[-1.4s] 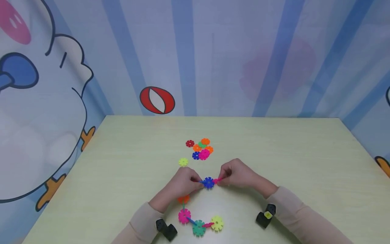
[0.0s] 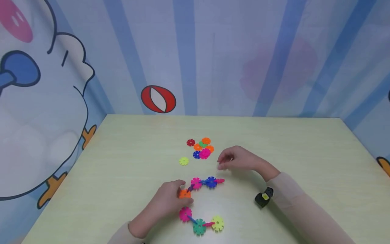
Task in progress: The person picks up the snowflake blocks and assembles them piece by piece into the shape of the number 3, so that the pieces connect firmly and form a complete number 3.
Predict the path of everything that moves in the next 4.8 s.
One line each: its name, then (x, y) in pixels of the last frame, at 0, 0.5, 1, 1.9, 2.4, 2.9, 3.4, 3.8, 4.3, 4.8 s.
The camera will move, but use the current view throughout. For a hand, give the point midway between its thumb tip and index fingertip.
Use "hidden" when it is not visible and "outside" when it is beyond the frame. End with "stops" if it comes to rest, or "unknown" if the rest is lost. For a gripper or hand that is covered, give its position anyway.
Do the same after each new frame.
multicolored snowflake block chain: (185, 195) (184, 188) (186, 176) (189, 172) stops
pink snowflake block: (220, 181) (222, 193) (217, 199) (206, 206) stops
pink snowflake block: (206, 152) (206, 152) (206, 153) (210, 155) (214, 166) (212, 180) (211, 184) (210, 184) stops
left hand: (190, 187) (188, 184) (188, 172) (188, 164) (191, 178) (200, 190) stops
right hand: (216, 163) (206, 148) (205, 147) (212, 152) (213, 161) (211, 175) (210, 180) (209, 180) stops

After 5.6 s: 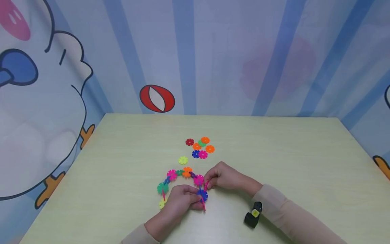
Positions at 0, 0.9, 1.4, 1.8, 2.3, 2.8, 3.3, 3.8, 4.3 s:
yellow snowflake block: (183, 161) (183, 161) (183, 161) (182, 160) (187, 160) (200, 165) (206, 175) stops
right hand: (205, 182) (200, 169) (185, 156) (181, 157) (186, 157) (197, 161) (204, 169) stops

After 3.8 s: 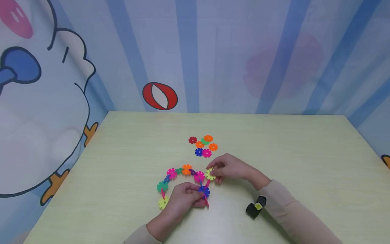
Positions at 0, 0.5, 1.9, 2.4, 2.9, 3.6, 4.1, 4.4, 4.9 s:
orange snowflake block: (213, 147) (213, 147) (213, 147) (213, 147) (212, 146) (219, 152) (223, 167) (219, 174) (216, 176)
right hand: (207, 169) (207, 170) (209, 167) (211, 147) (209, 144) (216, 150) (222, 163) (218, 170) (215, 173)

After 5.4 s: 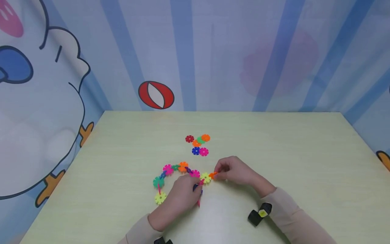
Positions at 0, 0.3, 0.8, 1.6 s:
right hand: (213, 172) (212, 173) (211, 174) (204, 148)

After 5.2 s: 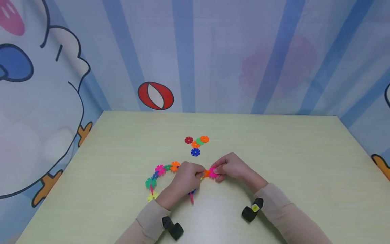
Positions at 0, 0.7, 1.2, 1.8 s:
pink snowflake block: (192, 199) (192, 199) (193, 198) (202, 196)
right hand: (212, 166) (210, 165) (197, 148) (197, 150)

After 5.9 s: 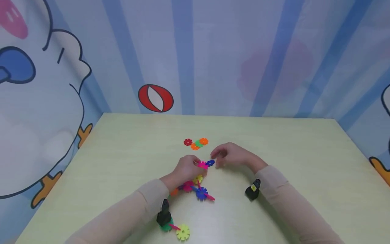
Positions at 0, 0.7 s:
right hand: (211, 157) (203, 139)

